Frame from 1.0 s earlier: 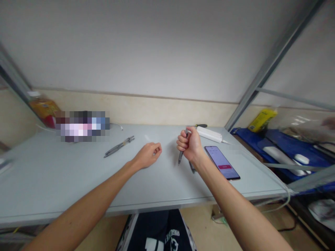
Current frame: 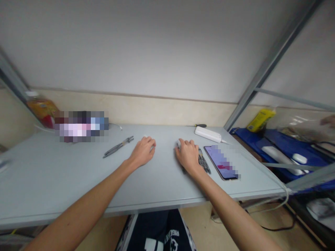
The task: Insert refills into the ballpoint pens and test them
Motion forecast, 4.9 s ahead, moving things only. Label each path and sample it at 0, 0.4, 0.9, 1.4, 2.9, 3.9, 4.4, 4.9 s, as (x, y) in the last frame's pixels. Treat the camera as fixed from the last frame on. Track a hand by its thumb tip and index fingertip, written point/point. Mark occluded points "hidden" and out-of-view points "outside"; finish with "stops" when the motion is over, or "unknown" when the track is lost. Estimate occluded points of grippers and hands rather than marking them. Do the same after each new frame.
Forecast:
gray retractable ballpoint pen: (117, 147) (117, 147) (117, 147) (114, 149) (161, 151) (163, 157) (159, 155) (164, 152)
left hand: (154, 147)/(155, 148) (150, 145)/(151, 145) (138, 142)/(138, 138) (131, 142)/(134, 139) (163, 151)/(163, 146) (158, 156)/(159, 158) (156, 160)/(157, 163) (165, 157)/(162, 154)
right hand: (178, 148)/(179, 142) (180, 152)/(185, 146) (183, 151)/(184, 149) (179, 151)/(180, 148) (163, 157)/(161, 152) (163, 157)/(167, 160) (163, 152)/(165, 154) (168, 153)/(169, 153)

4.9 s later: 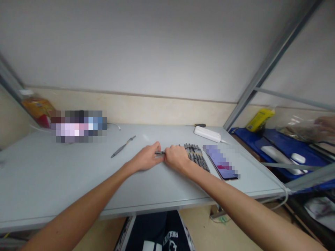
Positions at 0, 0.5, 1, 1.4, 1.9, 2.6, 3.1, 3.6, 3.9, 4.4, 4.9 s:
gray retractable ballpoint pen: (163, 153) (164, 150) (164, 146) (166, 145) (168, 144) (167, 144) (167, 142) stops
left hand: (164, 158)/(161, 154) (162, 147)/(159, 156) (160, 142)/(159, 146) (159, 141)/(156, 143) (159, 141)/(155, 144) (159, 141)/(155, 144) (156, 138)/(153, 142) stops
right hand: (167, 153)/(168, 154) (168, 152)/(169, 153) (167, 150)/(168, 151) (171, 147)/(173, 154) (175, 146)/(175, 144) (178, 146)/(176, 148) (182, 144)/(183, 141) (185, 143)/(186, 141) stops

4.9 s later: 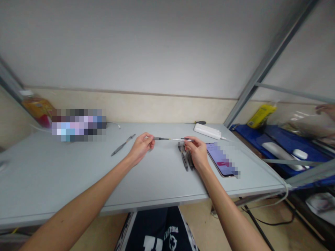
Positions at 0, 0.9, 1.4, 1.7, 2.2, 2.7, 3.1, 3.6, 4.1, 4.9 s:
left hand: (156, 136)/(152, 139) (159, 140)/(155, 143) (160, 143)/(156, 145) (160, 143)/(156, 143) (160, 142)/(155, 142) (160, 142)/(155, 143) (159, 141)/(155, 143) (159, 146)/(161, 148) (161, 141)/(160, 144) (163, 143)/(161, 145)
right hand: (184, 141)/(185, 138) (177, 145)/(176, 144) (178, 144)/(177, 147) (178, 142)/(178, 153) (179, 144)/(178, 143) (179, 143)/(178, 144) (179, 144)/(179, 139) (181, 145)/(183, 148) (180, 143)/(178, 144) (183, 141)/(181, 142)

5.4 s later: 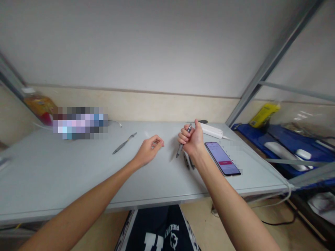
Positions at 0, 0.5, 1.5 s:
right hand: (192, 120)/(189, 128) (185, 120)/(188, 127) (183, 122)/(186, 128)

